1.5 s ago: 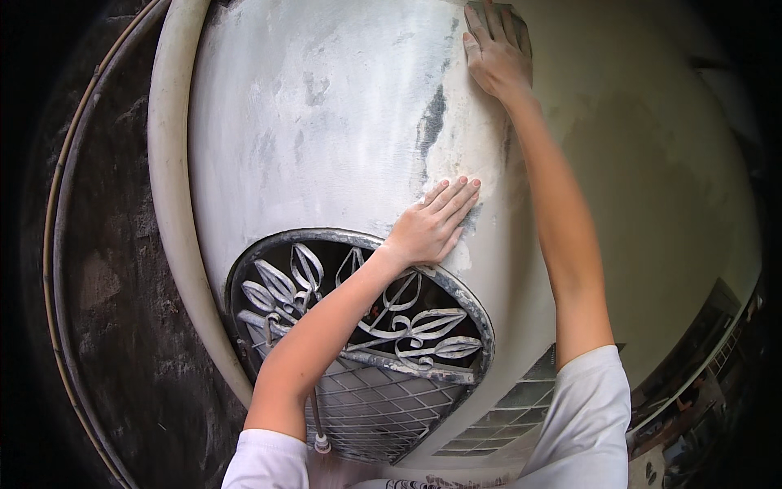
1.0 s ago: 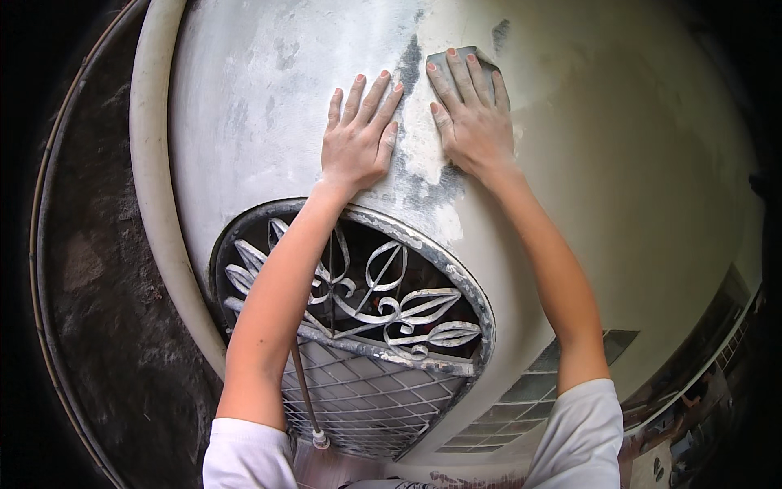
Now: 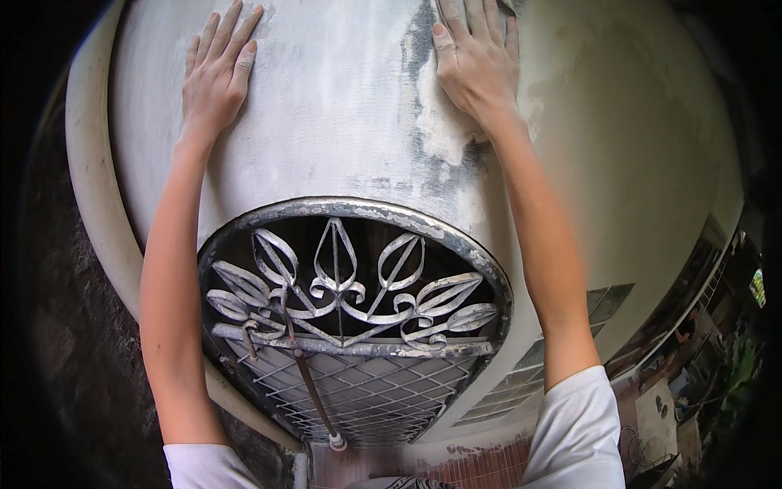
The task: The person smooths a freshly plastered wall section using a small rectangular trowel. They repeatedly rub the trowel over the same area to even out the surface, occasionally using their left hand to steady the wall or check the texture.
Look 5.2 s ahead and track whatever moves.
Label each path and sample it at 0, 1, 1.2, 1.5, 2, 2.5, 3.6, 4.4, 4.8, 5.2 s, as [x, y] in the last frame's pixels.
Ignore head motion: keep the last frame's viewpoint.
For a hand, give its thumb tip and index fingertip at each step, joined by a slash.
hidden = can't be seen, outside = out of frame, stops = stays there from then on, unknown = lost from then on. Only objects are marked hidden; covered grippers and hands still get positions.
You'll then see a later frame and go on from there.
small gray rectangular sanding sheet: [478, 15] [431, 403] [436, 393] [440, 373] [436, 160] [429, 149] [439, 158] [435, 154] [426, 160] [449, 143]
left hand: [243, 56]/[247, 19] [404, 411]/[426, 398] [442, 411]/[438, 387] [454, 386]/[448, 368] [447, 183]/[460, 145] [431, 180]/[456, 143] [430, 189]/[464, 148] [424, 182]/[457, 145] [417, 187]/[447, 150] [441, 174]/[474, 137]
right hand: [443, 33]/outside [446, 394]/[430, 386] [449, 384]/[427, 380] [450, 387]/[430, 380] [463, 410]/[446, 406] [445, 395]/[429, 390] [404, 390]/[390, 382] [383, 402]/[371, 396] [414, 377]/[398, 363] [425, 372]/[406, 358]

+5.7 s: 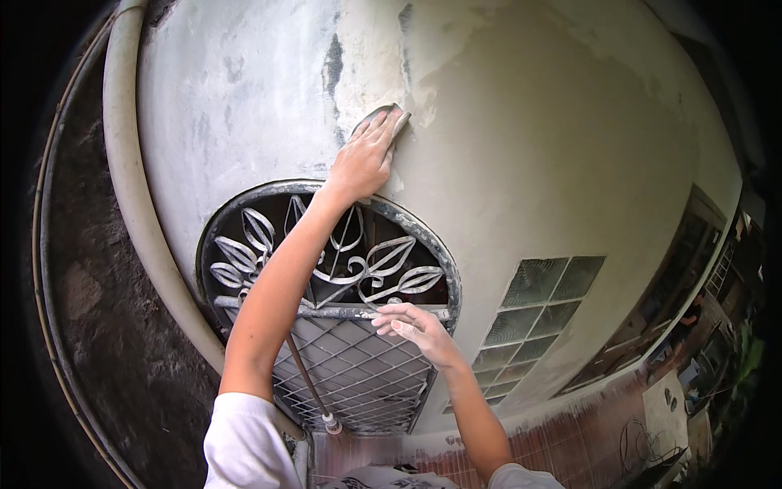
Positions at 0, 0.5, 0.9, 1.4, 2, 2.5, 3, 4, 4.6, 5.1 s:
small gray rectangular sanding sheet: [382, 127] [423, 203] [416, 177] [382, 109] outside outside outside outside [409, 56] [417, 127]
left hand: [388, 149]/[399, 113] [424, 212]/[392, 164] [397, 205]/[361, 170] [285, 185]/[278, 154] [280, 174]/[281, 144] [282, 175]/[282, 144] unknown
right hand: [394, 324]/[380, 312] [422, 273]/[417, 236] [408, 191]/[407, 173] [357, 134]/[353, 101] [371, 3]/outside outside outside [393, 4]/outside [387, 74]/[389, 41] [403, 154]/[392, 125]

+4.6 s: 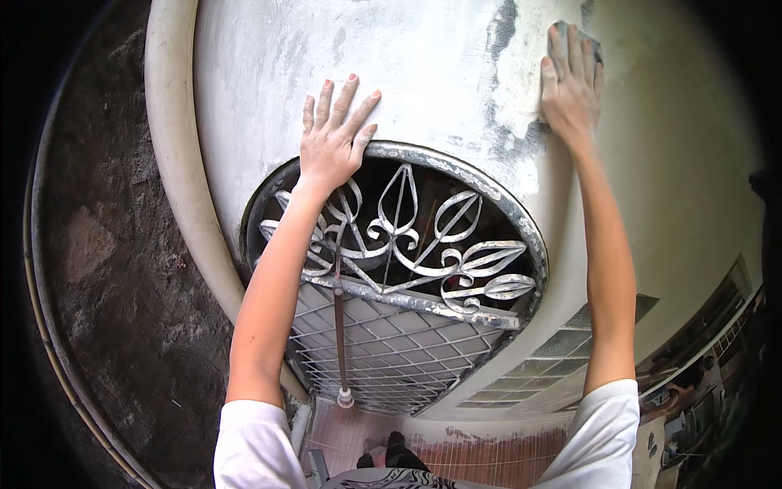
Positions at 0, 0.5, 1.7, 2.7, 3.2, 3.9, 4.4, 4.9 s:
small gray rectangular sanding sheet: [574, 50] [562, 129] [502, 355] [519, 305] [573, 82] [516, 12] outside [540, 0]
left hand: [369, 126]/[377, 93] [367, 66]/[345, 30] outside [503, 144]/[527, 122] [438, 86]/[459, 62] [417, 78]/[439, 48] stops
right hand: [545, 59]/[555, 25] [540, 152]/[536, 116] [514, 359]/[504, 340] [535, 324]/[525, 288] [539, 98]/[561, 62] [489, 33]/outside [509, 0]/outside [511, 15]/outside

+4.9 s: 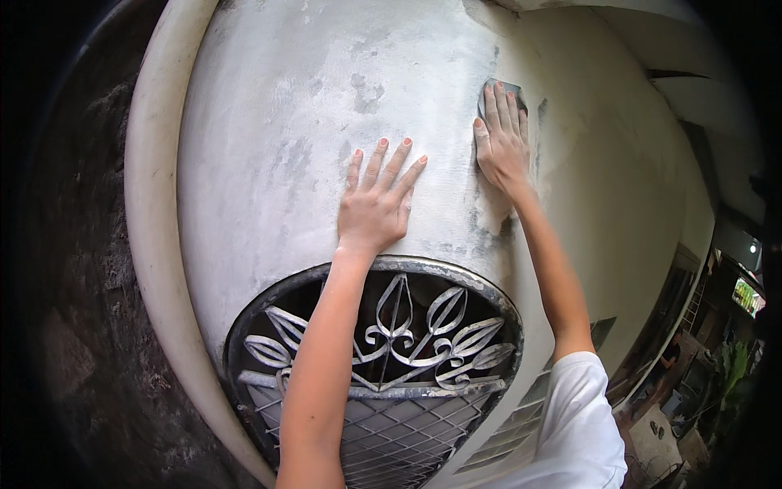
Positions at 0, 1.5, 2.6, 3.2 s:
small gray rectangular sanding sheet: [502, 105] [489, 166] [480, 256] [488, 417]
left hand: [405, 192]/[424, 158] [398, 192]/[417, 157] [372, 240]/[373, 205] [477, 446]/[478, 436]
right hand: [478, 122]/[490, 88] [467, 189]/[475, 151] [471, 278]/[467, 244] [499, 421]/[487, 413]

